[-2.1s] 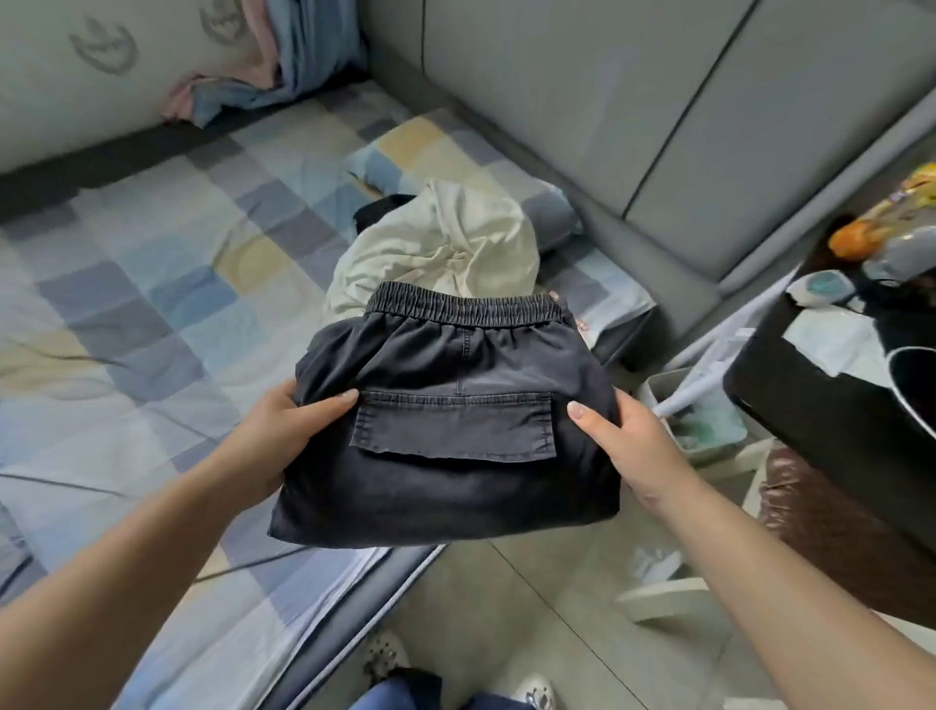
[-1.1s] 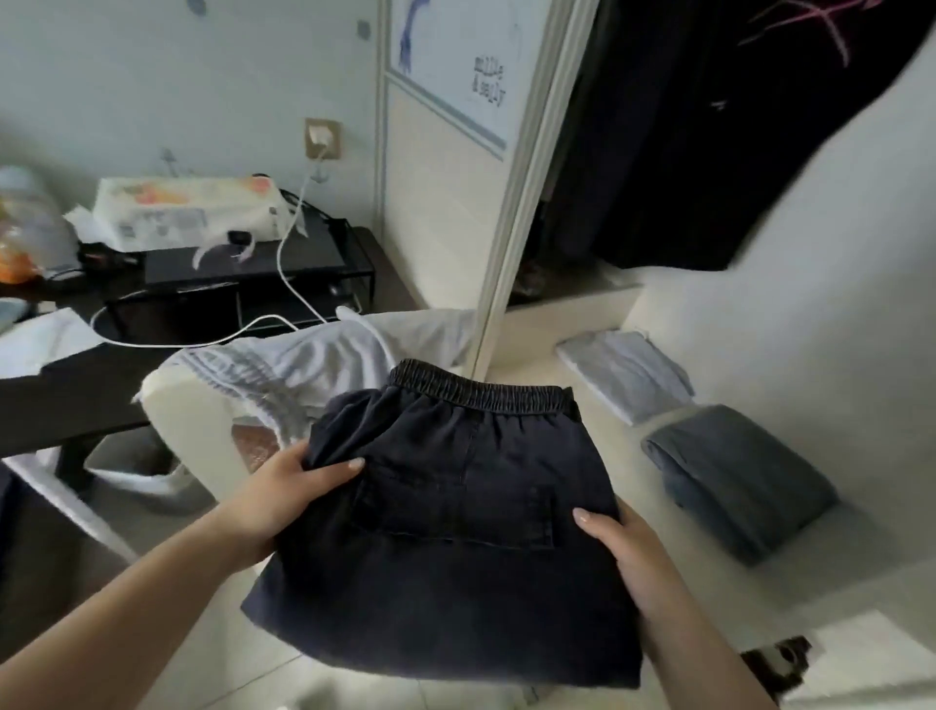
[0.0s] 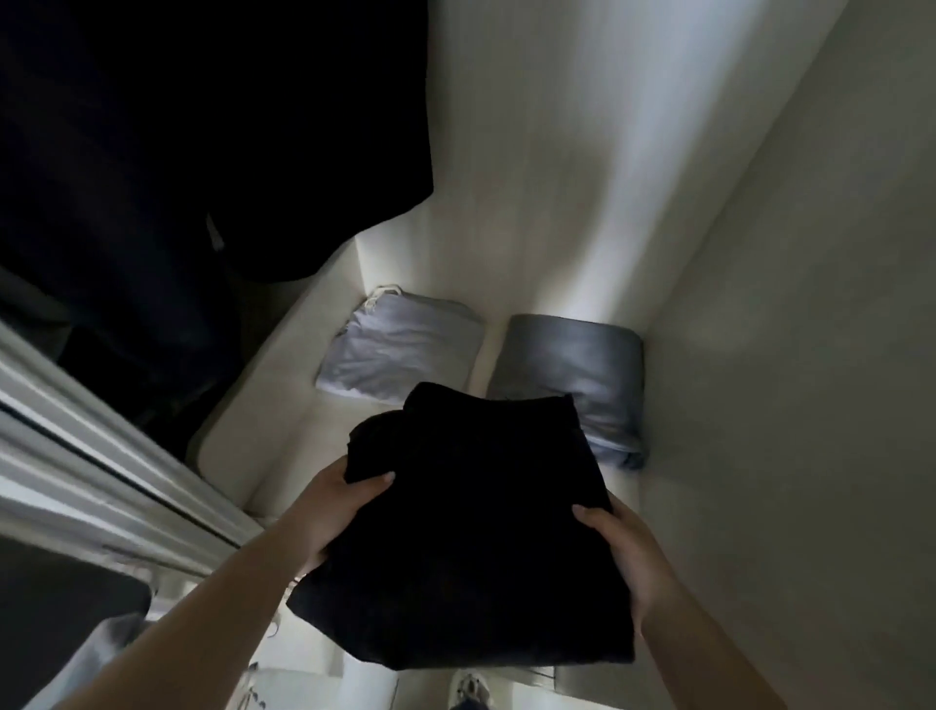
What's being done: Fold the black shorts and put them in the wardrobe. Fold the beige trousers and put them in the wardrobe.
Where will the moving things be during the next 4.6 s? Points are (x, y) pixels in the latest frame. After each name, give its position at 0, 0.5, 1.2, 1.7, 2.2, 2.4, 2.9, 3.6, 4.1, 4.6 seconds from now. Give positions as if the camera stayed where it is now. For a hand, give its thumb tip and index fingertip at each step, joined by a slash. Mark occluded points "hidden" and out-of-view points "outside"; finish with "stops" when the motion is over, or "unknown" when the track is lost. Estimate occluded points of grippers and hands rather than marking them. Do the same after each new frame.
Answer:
black shorts: (471, 530) (433, 399) (404, 348) (404, 356) (412, 343) (412, 343) (412, 343) hidden hidden hidden
left hand: (404, 474)/(395, 457) (383, 360)/(384, 347) (364, 325)/(348, 324) (352, 344)/(337, 331) (366, 337)/(370, 332) (347, 348)/(353, 340) outside unknown
right hand: (566, 510)/(554, 484) (499, 388)/(492, 372) (457, 345)/(460, 337) (452, 380)/(469, 367) (466, 345)/(460, 335) (437, 343)/(427, 333) (69, 538)/(26, 555) unknown

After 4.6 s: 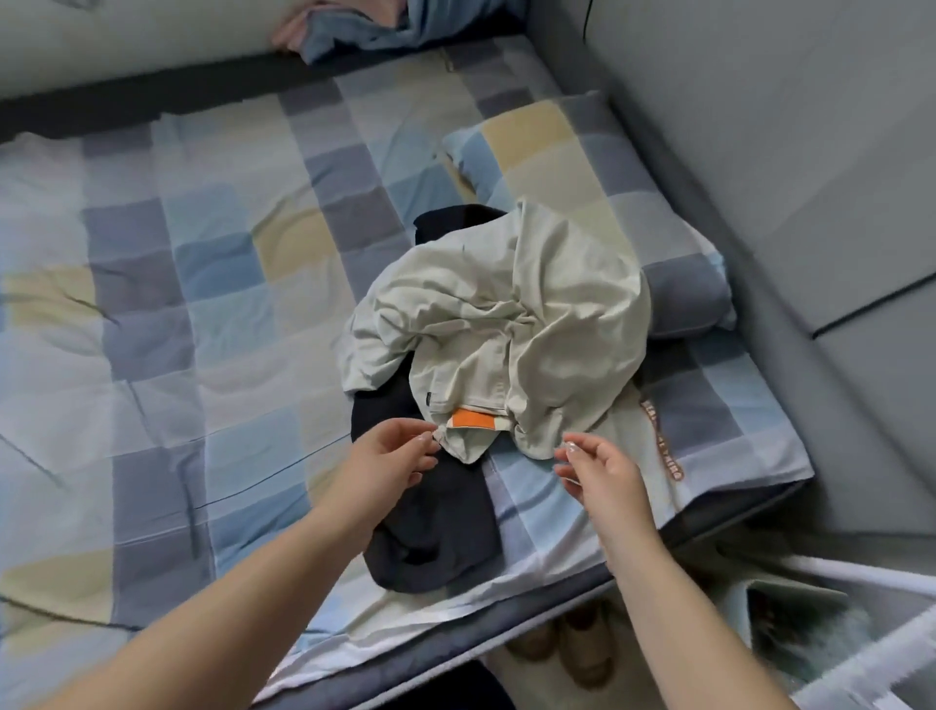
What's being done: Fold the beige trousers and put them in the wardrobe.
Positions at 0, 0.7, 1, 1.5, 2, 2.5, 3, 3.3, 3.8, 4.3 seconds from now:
beige trousers: (509, 325) (513, 324) (505, 332) (461, 348) outside hidden hidden hidden hidden hidden
left hand: (428, 436)/(441, 429) (452, 426)/(462, 404) (409, 432)/(433, 413) (229, 293)/(271, 267) unknown
right hand: (567, 447)/(558, 435) (526, 449)/(524, 422) (558, 444)/(537, 421) (612, 323)/(575, 309) unknown

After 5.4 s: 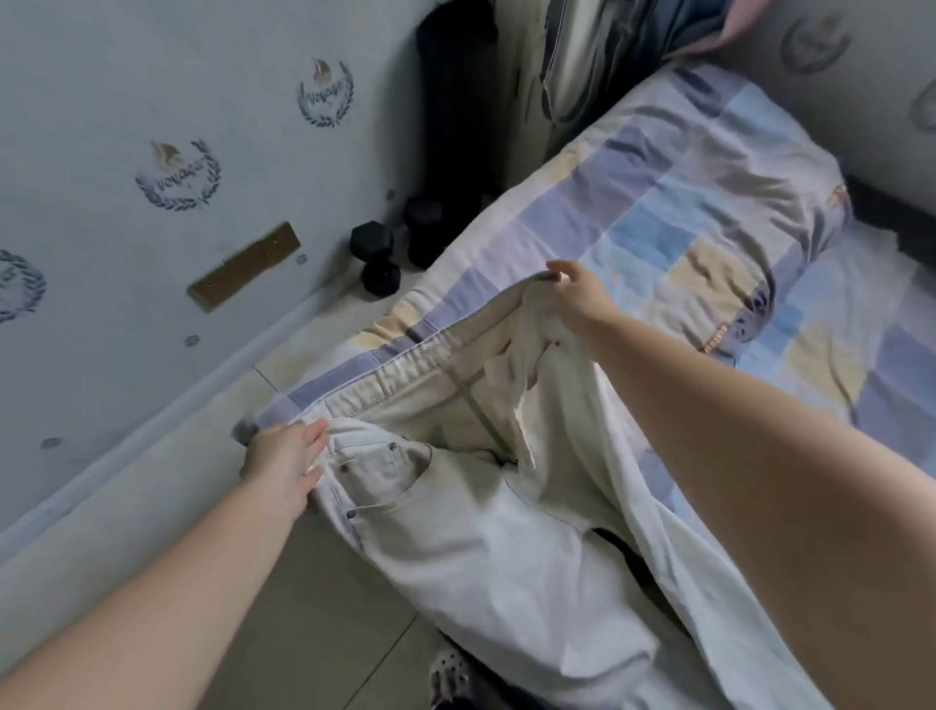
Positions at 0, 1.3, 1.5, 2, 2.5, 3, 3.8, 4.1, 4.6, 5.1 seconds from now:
beige trousers: (563, 534) (572, 565) (567, 564) (565, 561) (525, 552) (525, 552) (615, 584) (607, 624) (705, 571) (634, 529)
left hand: (300, 430)/(303, 418) (416, 403)/(410, 386) (423, 417)/(433, 384) (395, 403)/(418, 391) (581, 502)/(607, 499) outside outside outside outside outside
right hand: (553, 290)/(541, 266) (531, 407)/(523, 406) (500, 415)/(495, 421) (440, 436)/(451, 410) (626, 557)/(626, 531) outside outside outside outside outside

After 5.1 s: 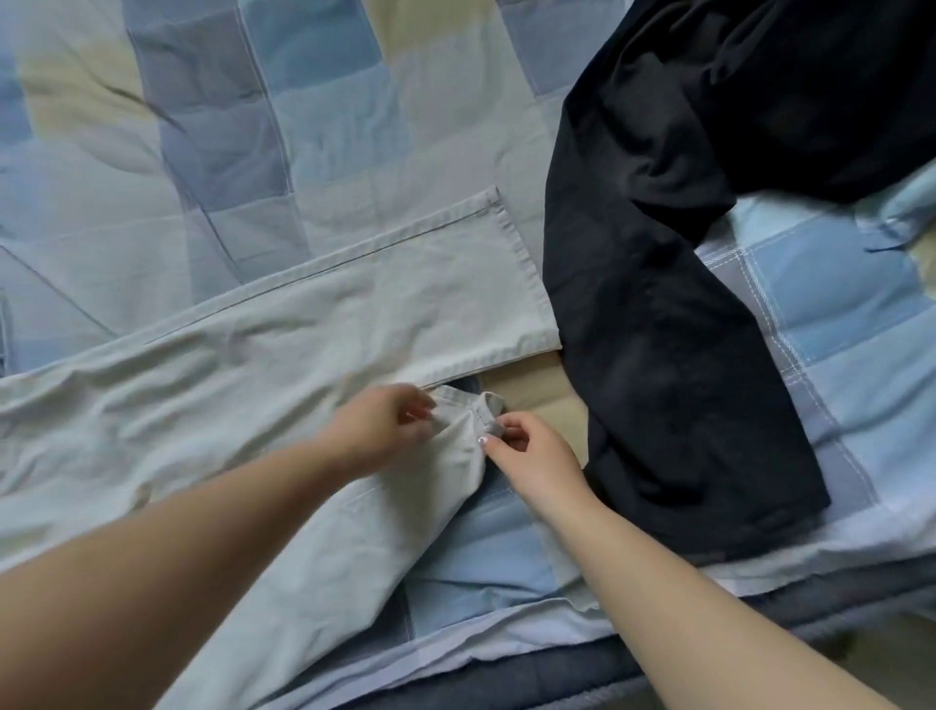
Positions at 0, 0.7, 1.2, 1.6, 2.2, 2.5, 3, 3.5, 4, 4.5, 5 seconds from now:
beige trousers: (249, 425) (212, 404) (229, 376) (274, 388) (175, 495) (175, 495) (175, 495) (139, 539) (106, 588) (53, 565) (122, 474)
left hand: (428, 427)/(434, 413) (472, 427)/(468, 422) (482, 381)/(477, 392) (562, 390)/(567, 383) (203, 610)/(208, 583) outside outside outside outside outside outside
right hand: (479, 432)/(488, 426) (469, 491)/(485, 403) (570, 518)/(558, 526) (661, 511)/(640, 520) (532, 642)/(535, 633) outside outside outside outside outside outside

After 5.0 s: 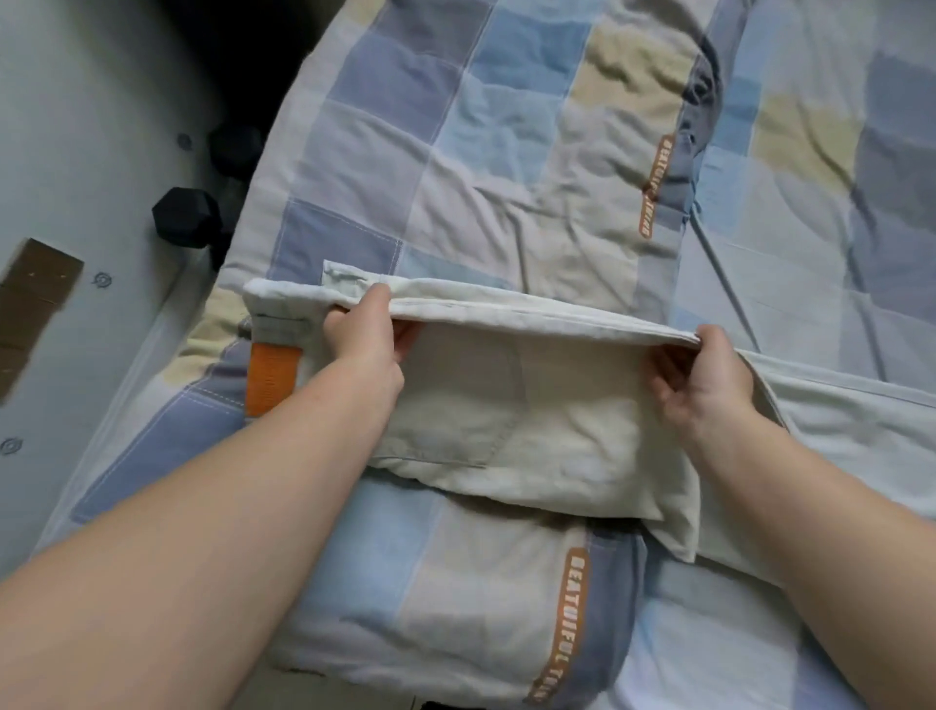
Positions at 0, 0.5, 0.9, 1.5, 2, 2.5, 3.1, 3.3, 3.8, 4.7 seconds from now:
beige trousers: (600, 417) (589, 410) (628, 410) (628, 410) (657, 421) (713, 458) (721, 429) (707, 379) (684, 401) (606, 372)
left hand: (392, 292)/(376, 292) (439, 273)/(426, 270) (675, 410)/(684, 404) outside outside outside outside outside (915, 590)/outside (600, 509)/(608, 478)
right hand: (688, 331)/(683, 332) (659, 286)/(629, 302) (879, 460)/(843, 472) outside outside outside outside outside outside (664, 468)/(664, 479)

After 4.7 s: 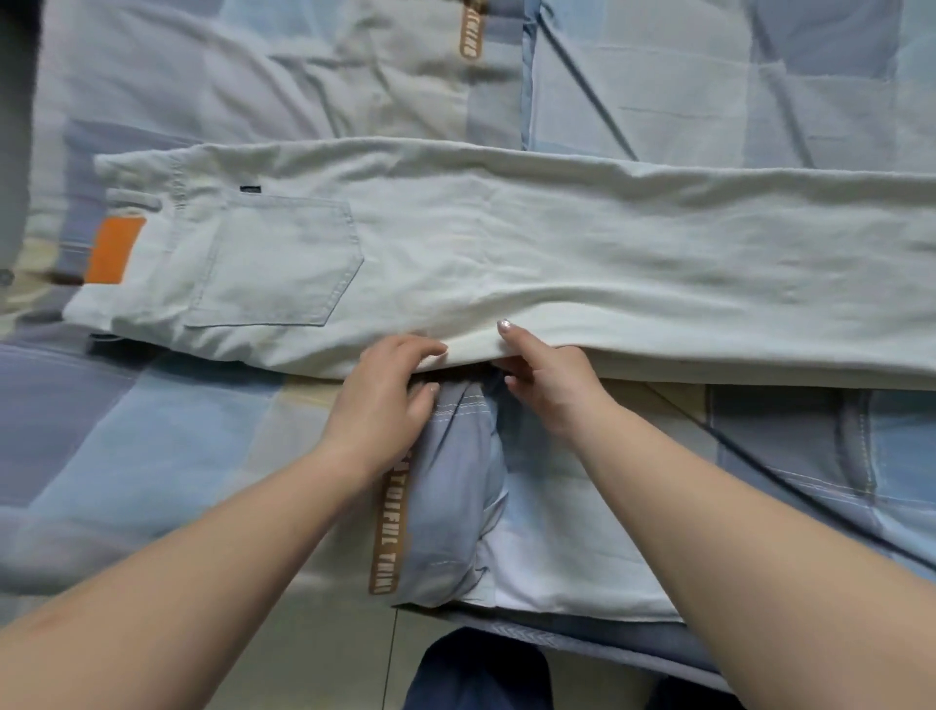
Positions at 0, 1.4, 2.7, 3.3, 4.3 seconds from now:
beige trousers: (534, 263) (537, 286) (555, 296) (537, 320) (683, 305)
left hand: (428, 385)/(439, 351) (176, 311)/(99, 295) (149, 284)/(174, 279) (413, 252)/(449, 164) outside
right hand: (498, 324)/(500, 337) (384, 402)/(395, 434) (344, 285)/(388, 239) (441, 86)/(363, 106) outside

